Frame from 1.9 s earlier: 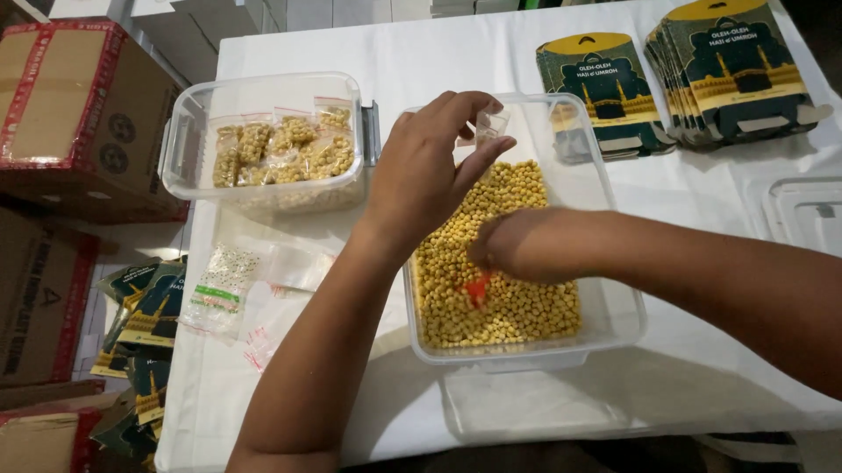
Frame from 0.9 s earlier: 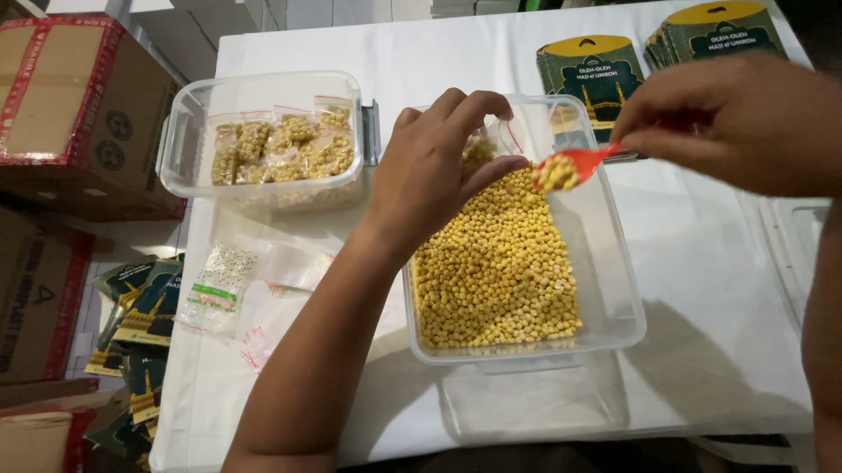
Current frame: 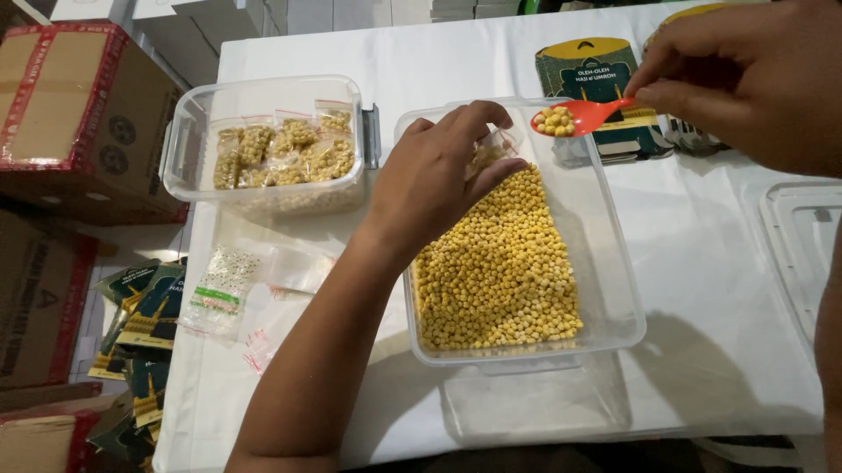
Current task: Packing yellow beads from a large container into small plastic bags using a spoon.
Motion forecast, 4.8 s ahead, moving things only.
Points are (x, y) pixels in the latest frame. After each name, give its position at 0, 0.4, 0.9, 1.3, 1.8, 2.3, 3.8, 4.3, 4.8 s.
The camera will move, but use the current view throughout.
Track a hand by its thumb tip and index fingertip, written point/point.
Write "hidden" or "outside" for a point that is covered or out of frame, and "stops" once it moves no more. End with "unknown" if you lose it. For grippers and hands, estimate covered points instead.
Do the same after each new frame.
red plastic spoon: (610, 108) (595, 116) (594, 115) (597, 117) (497, 252) (487, 255) stops
small clear zip bag: (496, 151) (497, 156) (500, 157) (498, 151) (492, 159) (500, 144) (506, 160) (494, 144) (309, 63)
left hand: (525, 164)/(504, 127) (533, 177)/(506, 134) (532, 178)/(505, 134) (528, 168)/(502, 134) (517, 169)/(487, 135) (516, 149)/(489, 127) (508, 148)/(498, 147) (491, 130)/(476, 129) (310, 70)/(266, 48)
right hand: (639, 82)/(642, 96) (625, 96)/(627, 107) (619, 99)/(628, 99) (622, 96)/(628, 105) (527, 220)/(518, 205) (531, 127)/(531, 132) (509, 144)/(515, 145) (526, 126)/(531, 132) (493, 151)/(491, 152)

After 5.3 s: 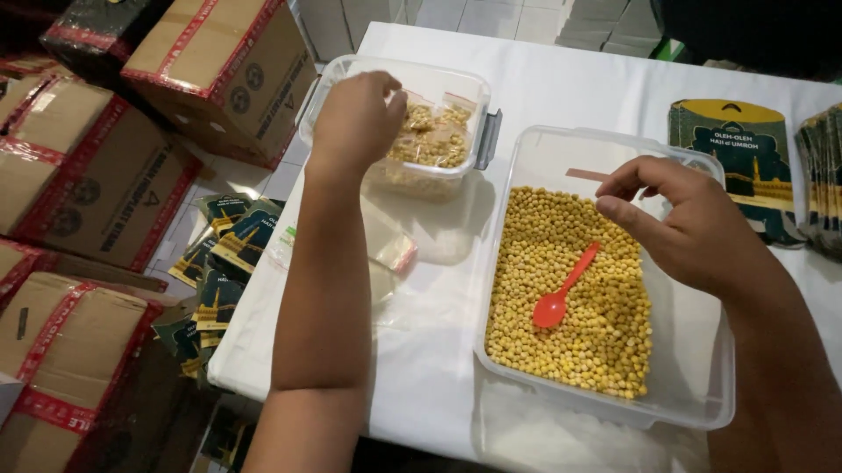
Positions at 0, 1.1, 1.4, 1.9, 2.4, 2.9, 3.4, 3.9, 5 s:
small clear zip bag: hidden hidden (339, 313) (597, 198) (616, 201) (621, 187) (630, 185) (627, 176) (629, 204)
left hand: (404, 94)/(398, 89) (318, 322)/(317, 339) (342, 301)/(348, 306) (571, 201)/(633, 116) (604, 191)/(657, 135) (634, 180)/(626, 180) (642, 180)/(613, 192) (627, 168)/(621, 173) (632, 216)/(661, 175)
right hand: (604, 202)/(599, 201) (588, 219)/(591, 213) (579, 221)/(586, 219) (640, 187)/(639, 158) (619, 204)/(616, 205) (623, 194)/(617, 197) (624, 181)/(618, 193) (631, 179)/(625, 185) (630, 200)/(630, 213)

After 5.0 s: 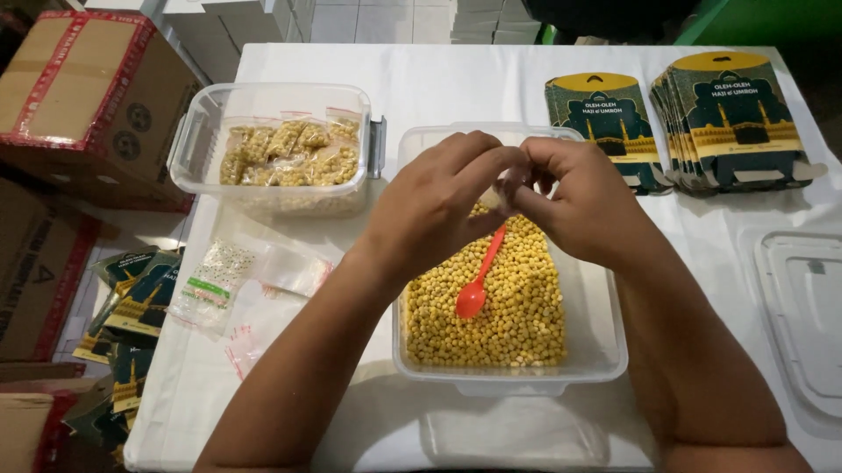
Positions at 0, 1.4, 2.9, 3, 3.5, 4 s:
red plastic spoon: (480, 277) (480, 299) (592, 199) (605, 182) (580, 185) (575, 199)
small clear zip bag: (504, 191) (479, 175) (482, 196) (485, 196) (486, 206) (478, 181)
left hand: (510, 202)/(520, 160) (502, 196)/(478, 158) (507, 221)/(492, 180) (510, 224)/(495, 181) (518, 238)/(498, 185) (509, 210)/(486, 159)
right hand: (505, 186)/(508, 199) (490, 236)/(511, 238) (621, 198)/(611, 191) (631, 179)/(626, 172) (603, 176)/(614, 183) (599, 194)/(598, 209)

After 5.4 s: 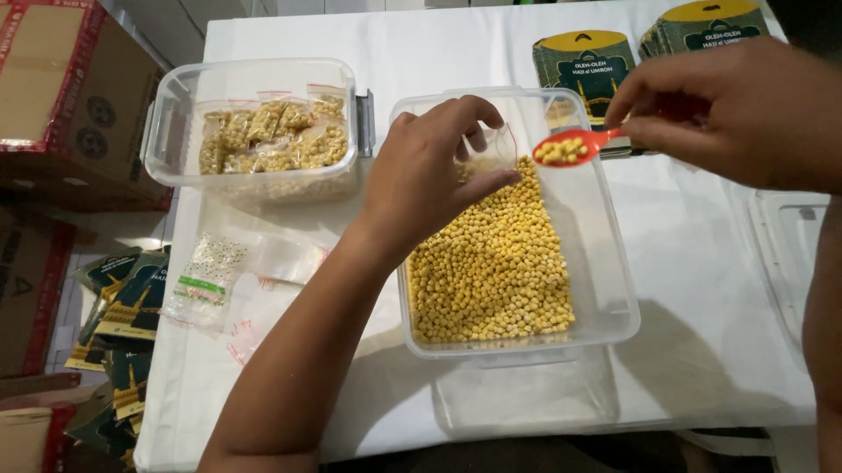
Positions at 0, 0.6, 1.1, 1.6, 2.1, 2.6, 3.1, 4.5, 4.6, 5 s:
red plastic spoon: (606, 137) (592, 132) (601, 114) (485, 243) (510, 242) (606, 141) (592, 140) (477, 291) (478, 291) (524, 219)
small clear zip bag: (487, 154) (490, 163) (491, 151) (492, 138) (487, 136) (489, 157) (492, 164) (489, 136) (490, 135) (478, 137)
left hand: (519, 183)/(494, 131) (522, 194)/(498, 138) (522, 176)/(496, 128) (517, 161)/(484, 120) (518, 158)/(483, 114) (527, 184)/(497, 132) (526, 195)/(503, 139) (514, 159)/(482, 120) (515, 156)/(481, 117) (516, 156)/(485, 114)
right hand: (629, 137)/(619, 126) (619, 120)/(609, 124) (633, 111)/(627, 116) (542, 249)/(495, 235) (525, 230)/(518, 246) (640, 137)/(625, 130) (624, 132)/(617, 128) (509, 279)/(506, 289) (507, 281)/(504, 291) (545, 215)/(540, 220)

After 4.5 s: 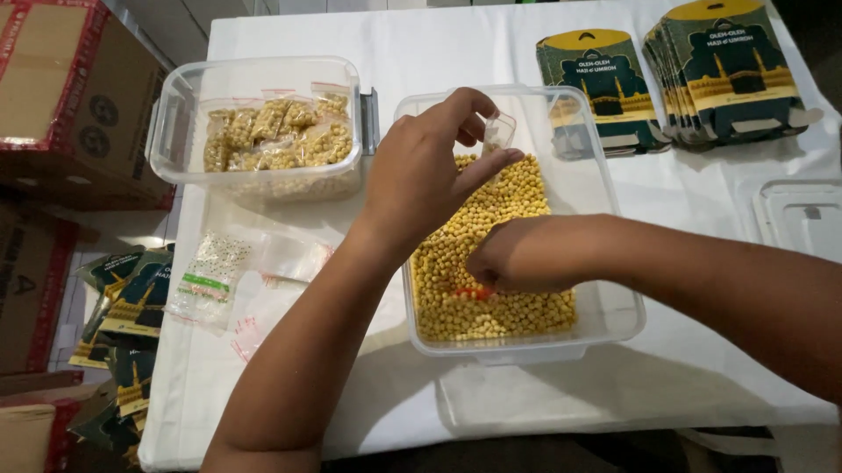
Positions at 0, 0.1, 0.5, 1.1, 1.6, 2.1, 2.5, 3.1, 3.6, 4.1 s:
red plastic spoon: (482, 290) (483, 290) (530, 219) (599, 130) (600, 121) (603, 126) (589, 118) (499, 270) (570, 195) (594, 103)
small clear zip bag: (496, 135) (497, 134) (485, 136) (493, 152) (494, 147) (496, 156) (499, 159) (498, 144) (490, 141) (496, 149)
left hand: (521, 158)/(489, 119) (522, 155)/(488, 116) (523, 155)/(493, 113) (531, 180)/(507, 125) (529, 165)/(507, 122) (533, 186)/(508, 132) (534, 188)/(507, 134) (521, 166)/(494, 118) (528, 162)/(500, 118) (529, 172)/(504, 120)
right hand: (514, 278)/(510, 288) (512, 281)/(509, 291) (551, 214)/(546, 220) (639, 118)/(624, 114) (638, 113)/(624, 115) (632, 123)/(622, 122) (621, 113)/(614, 110) (534, 260)/(510, 270) (601, 187)/(576, 188) (628, 87)/(611, 86)

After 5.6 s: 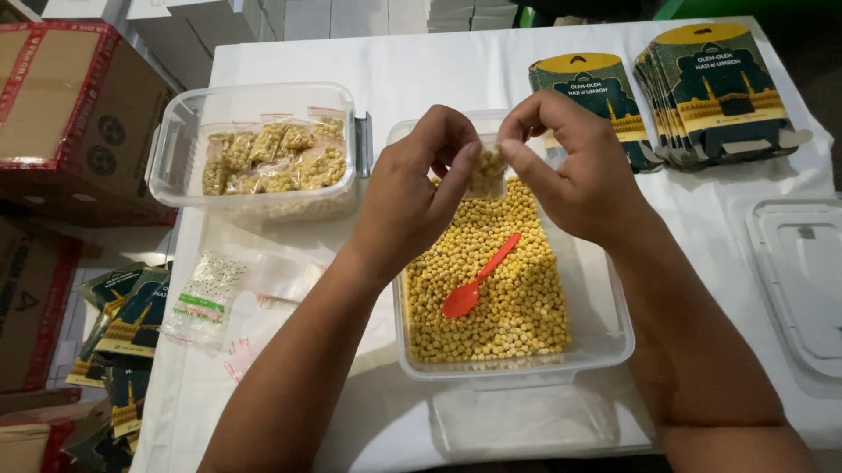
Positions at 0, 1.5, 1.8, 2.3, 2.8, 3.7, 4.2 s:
small clear zip bag: hidden hidden hidden hidden (236, 375) (479, 173) (485, 158)
left hand: (474, 151)/(472, 151) (123, 82)/(124, 85) (245, 150)/(250, 180) (273, 356)/(259, 348) (253, 389)/(249, 386) (472, 167)/(474, 87) (481, 162)/(485, 79)
right hand: (510, 141)/(508, 145) (473, 177)/(478, 165) (472, 183)/(475, 171) (472, 187)/(476, 171) (473, 195)/(477, 176) (484, 189)/(492, 186) (495, 173)/(493, 167)

